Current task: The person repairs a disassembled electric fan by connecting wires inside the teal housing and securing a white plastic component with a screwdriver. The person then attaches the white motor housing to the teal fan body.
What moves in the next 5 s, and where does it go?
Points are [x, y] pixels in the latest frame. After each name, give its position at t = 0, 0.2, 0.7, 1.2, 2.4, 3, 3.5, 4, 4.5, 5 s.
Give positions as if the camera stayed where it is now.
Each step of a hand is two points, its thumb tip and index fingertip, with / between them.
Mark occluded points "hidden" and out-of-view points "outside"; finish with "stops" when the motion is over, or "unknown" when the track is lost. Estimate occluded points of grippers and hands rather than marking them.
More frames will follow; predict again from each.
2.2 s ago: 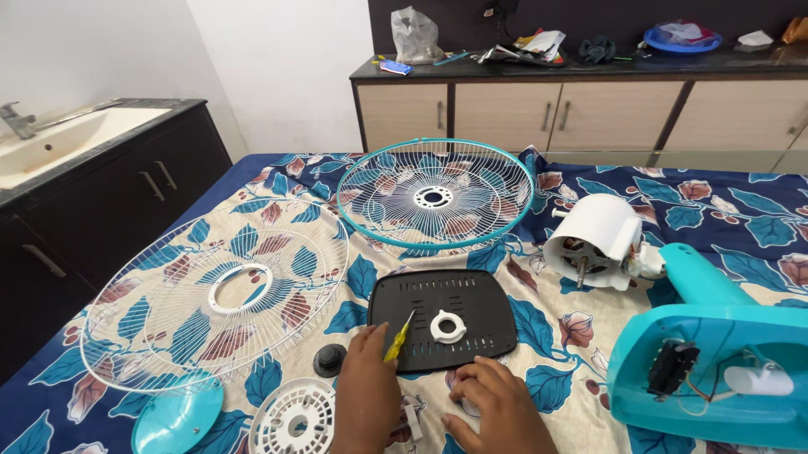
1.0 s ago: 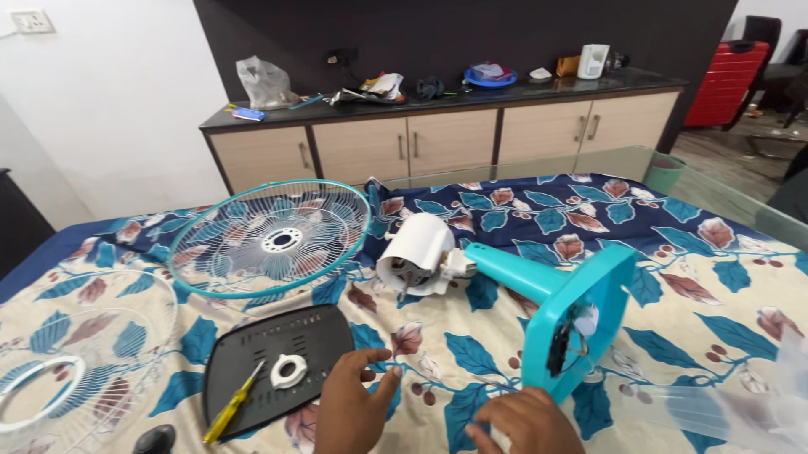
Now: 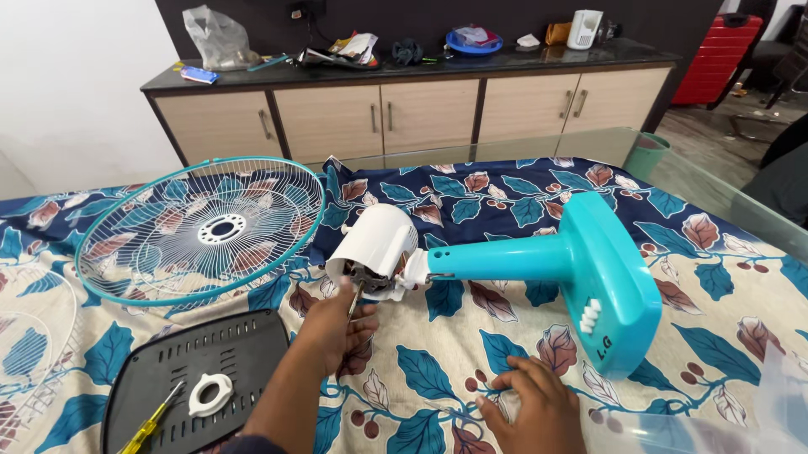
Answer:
teal fan body with base: [574, 271] [577, 271] [590, 278] [578, 306] [574, 306] [577, 315] [307, 394] stops
white motor housing: [375, 251] [375, 252] [363, 275] [345, 359] [347, 353] [348, 352] [341, 358] [327, 364] stops
left hand: [346, 283]/[363, 301] [352, 272]/[374, 294] [359, 315]/[376, 336] [347, 400]/[376, 419] [357, 394]/[378, 408] [358, 393]/[380, 403] [366, 429]/[356, 415] outside outside outside
right hand: [482, 403]/[500, 384] [480, 402]/[498, 386] [481, 396]/[501, 382] [472, 430]/[482, 414] [483, 295]/[473, 300] [486, 298]/[477, 306] [451, 363]/[465, 368] outside outside outside

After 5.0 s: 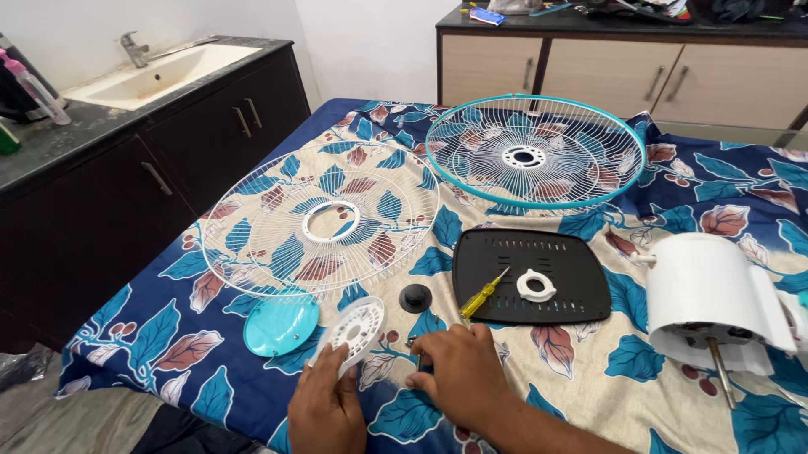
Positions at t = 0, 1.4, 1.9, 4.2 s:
teal fan body with base: [802, 299] [802, 299] [802, 299] outside
white motor housing: [712, 299] [712, 299] [712, 299] [658, 307]
round white perforated motor cover: [351, 334] [410, 316] stops
left hand: [354, 368]/[343, 347] [428, 365]/[418, 359] [511, 332]/[514, 334] [599, 323]/[572, 309]
right hand: [408, 382]/[413, 356] [532, 372]/[526, 362] [748, 381]/[741, 367] outside

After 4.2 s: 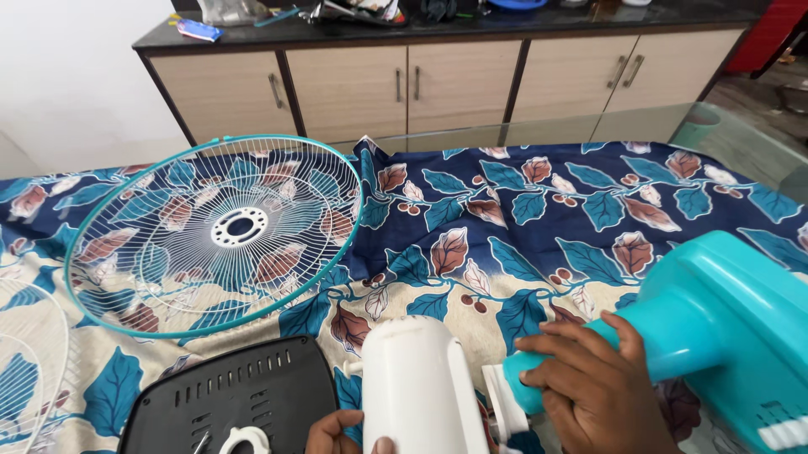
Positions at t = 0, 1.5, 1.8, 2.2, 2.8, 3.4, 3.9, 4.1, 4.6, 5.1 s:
teal fan body with base: [701, 334] [777, 399] [777, 399] [765, 388] [746, 374] [741, 374] [748, 338] [761, 318] [759, 343] [690, 339]
white motor housing: [419, 391] [426, 451] [426, 451] [427, 434] [425, 438] [423, 438] outside outside outside outside
left hand: [376, 425]/[347, 414] outside outside outside outside outside outside outside outside [392, 419]/[389, 431]
right hand: [546, 388]/[532, 386] outside outside [548, 381]/[543, 408] [533, 381]/[529, 396] [531, 385]/[521, 386] [542, 367]/[509, 352] [558, 373]/[509, 336] [568, 383]/[535, 372] [534, 420]/[537, 441]

